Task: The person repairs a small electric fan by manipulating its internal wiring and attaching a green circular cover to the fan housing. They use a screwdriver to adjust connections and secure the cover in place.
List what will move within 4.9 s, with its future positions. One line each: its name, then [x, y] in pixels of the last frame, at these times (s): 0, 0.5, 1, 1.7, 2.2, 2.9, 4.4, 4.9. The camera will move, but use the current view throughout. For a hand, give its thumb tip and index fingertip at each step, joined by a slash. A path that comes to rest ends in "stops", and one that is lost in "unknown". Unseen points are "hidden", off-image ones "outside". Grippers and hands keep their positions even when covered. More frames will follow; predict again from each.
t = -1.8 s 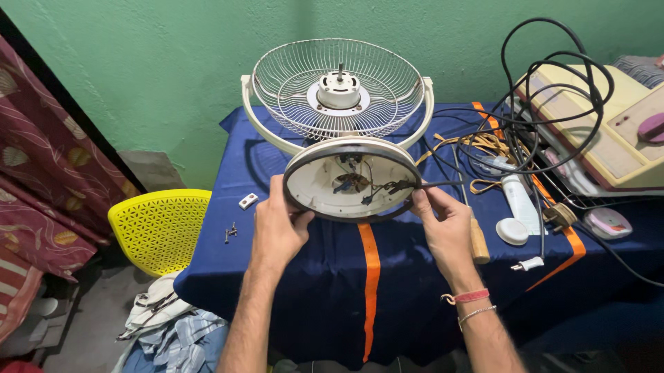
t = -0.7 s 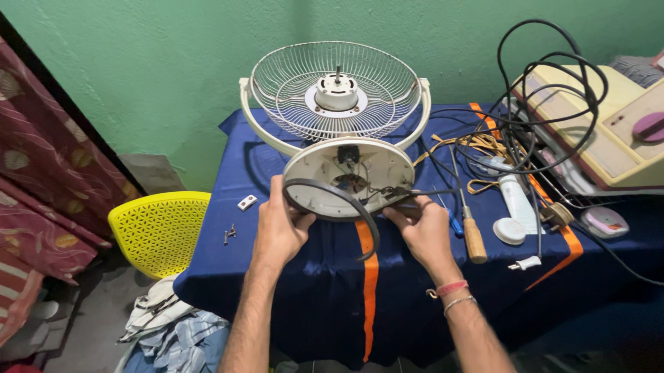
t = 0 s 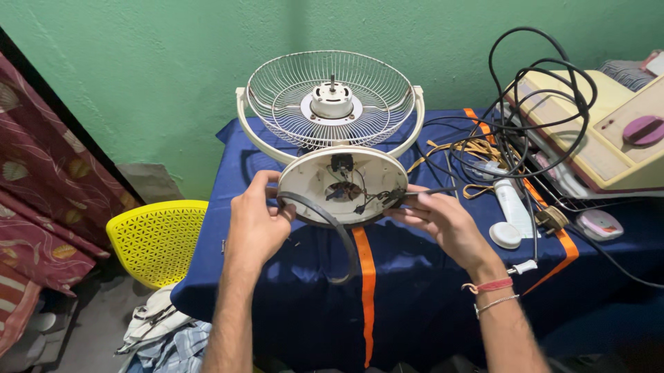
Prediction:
white electric fan: [335, 139] [338, 138] [341, 135] [344, 135] [341, 206] hidden hidden hidden
black rubber rim strip: [328, 218] [342, 195] [349, 178] [320, 254] [304, 300] [318, 274] hidden hidden
green circular cover: hidden hidden hidden outside outside outside [313, 348] [354, 347]
left hand: [291, 205]/[280, 178] [313, 191]/[299, 150] [298, 179]/[307, 142] [306, 227]/[286, 176] [293, 291]/[279, 259] outside [296, 341]/[280, 335] [353, 350]/[351, 338]
right hand: [419, 196]/[394, 188] [420, 187]/[400, 190] [421, 185]/[399, 189] [421, 199]/[406, 203] [429, 201]/[406, 202] [431, 202]/[427, 214] unknown

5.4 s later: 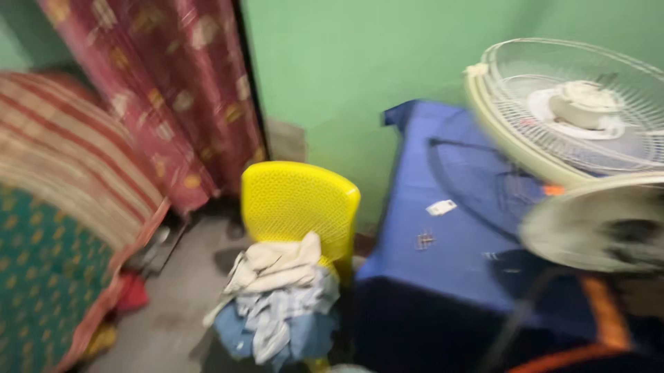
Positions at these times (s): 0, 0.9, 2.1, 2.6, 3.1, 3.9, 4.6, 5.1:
white electric fan: hidden [444, 52] [395, 43] [426, 44] [427, 38] [423, 41] [414, 45] [412, 44]
black rubber rim strip: hidden [363, 200] [422, 153] [388, 184] [392, 173] [386, 176] [380, 177] [380, 174]
green circular cover: [330, 286] [282, 123] [292, 108] stops
left hand: [293, 331]/[294, 310] [234, 113]/[243, 116] [421, 152]/[419, 135] [484, 127]/[485, 112] [496, 135]/[493, 122] [488, 137]/[489, 124] [495, 162]/[489, 162] [417, 217]/[416, 208]

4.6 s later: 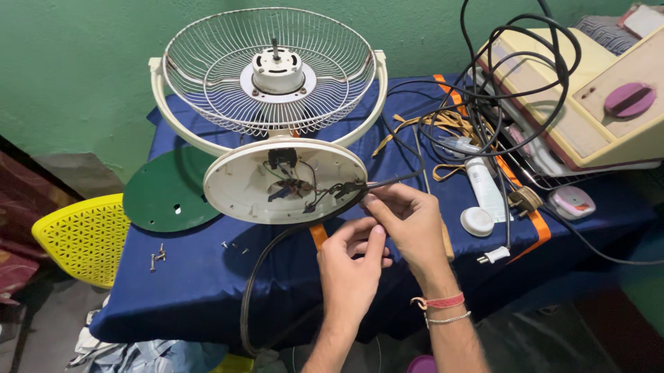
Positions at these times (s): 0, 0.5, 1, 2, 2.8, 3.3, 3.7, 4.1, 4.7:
white electric fan: [278, 118] [278, 117] [284, 117] [289, 112] stops
black rubber rim strip: [261, 257] [262, 253] [245, 275] [270, 248] [294, 174] [334, 248] [282, 240] [210, 255] [196, 254]
left hand: [379, 226]/[380, 222] [294, 301]/[292, 291] [248, 312]/[227, 299] [205, 245]/[204, 239] [230, 223]/[217, 204] [320, 268]/[331, 246] [308, 229]/[301, 217] [300, 213]/[301, 217] [294, 212]/[257, 190]
right hand: [369, 200]/[367, 191] [364, 198]/[363, 185] [366, 195]/[361, 180] [375, 180]/[368, 170] [377, 162]/[367, 157] [377, 156]/[370, 152] [379, 153]/[368, 149] [380, 152]/[368, 149] [383, 157]/[370, 153]

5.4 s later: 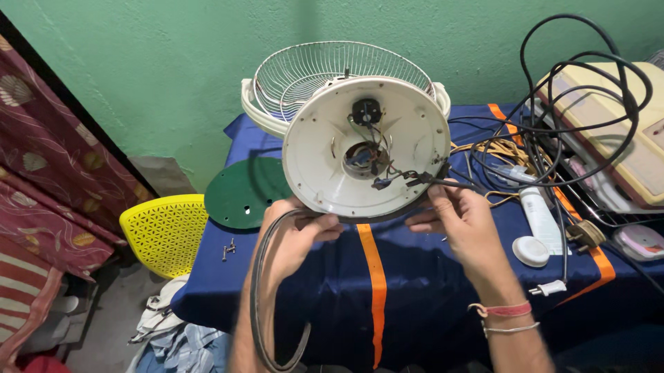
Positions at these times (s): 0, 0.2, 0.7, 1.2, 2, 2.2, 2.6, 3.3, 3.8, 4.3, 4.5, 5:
white electric fan: [356, 130] [350, 133] [348, 136] [348, 138] [348, 140] [351, 140] [344, 139] stops
black rubber rim strip: [268, 236] [267, 236] [282, 240] [297, 254] [296, 263] [273, 292] [403, 276] [578, 254] [495, 186] [513, 194] stops
green circular cover: [250, 193] [250, 193] [250, 193] [250, 193] [250, 193] [250, 193] [250, 193] [250, 193] [234, 191] [196, 225] [283, 236] [379, 259]
left hand: [334, 215]/[336, 206] [326, 221]/[328, 212] [312, 234]/[311, 210] [314, 228]/[309, 205] [270, 265]/[280, 255] [256, 293]/[267, 276] [327, 363]/[350, 359] [209, 195]/[199, 194] [188, 188]/[190, 192] [144, 266]/[143, 254] [216, 269]/[214, 259] [297, 247]/[295, 241]
right hand: [432, 189]/[416, 193] [427, 198]/[414, 200] [424, 215]/[413, 217] [422, 213]/[409, 215] [433, 210]/[423, 211] [438, 213]/[428, 213] [426, 289]/[417, 258] [647, 186]/[631, 192] [499, 154]/[497, 148] [435, 226]/[447, 203] [437, 206]/[444, 189] [441, 211]/[429, 199]

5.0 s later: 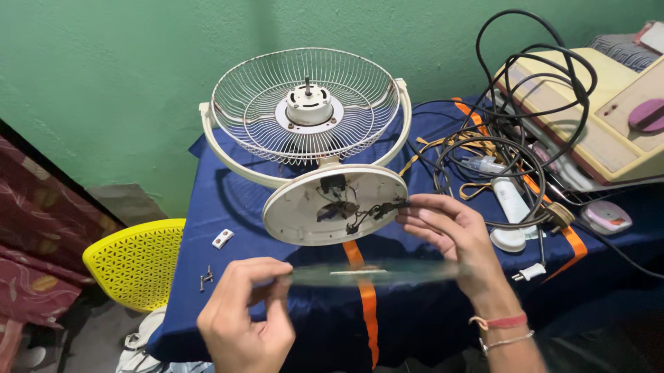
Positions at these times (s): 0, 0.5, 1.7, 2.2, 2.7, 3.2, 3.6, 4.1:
green circular cover: [368, 274] [345, 224] [339, 210] [339, 209] [342, 206] [350, 206] stops
left hand: [281, 269]/[278, 264] [285, 258]/[283, 258] [276, 227]/[267, 225] [274, 222]/[261, 214] [279, 218]/[270, 191] [285, 215]/[276, 190] stops
right hand: [425, 210]/[412, 198] [417, 224]/[413, 205] [398, 215]/[408, 203] [398, 212]/[408, 204] [400, 204]/[413, 196] [403, 200]/[415, 194] [402, 199]/[409, 180] [402, 201]/[403, 180]

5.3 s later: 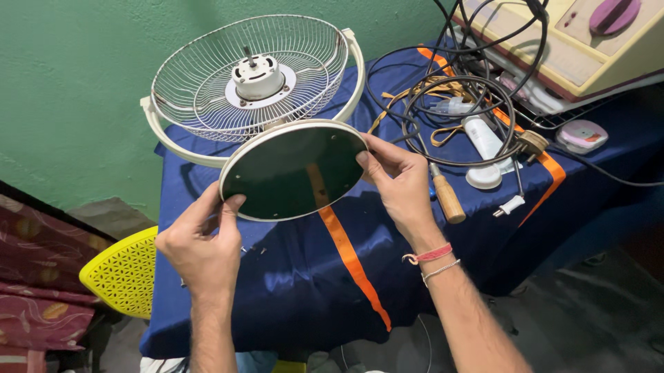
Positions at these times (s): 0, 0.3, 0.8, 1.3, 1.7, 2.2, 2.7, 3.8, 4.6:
left hand: [236, 193]/[222, 176] [235, 192]/[221, 173] [235, 192]/[221, 176] [234, 192]/[221, 176] [236, 194]/[221, 175] [240, 193]/[225, 175] [242, 192]/[227, 181] [249, 192]/[244, 139] [282, 171]/[277, 123]

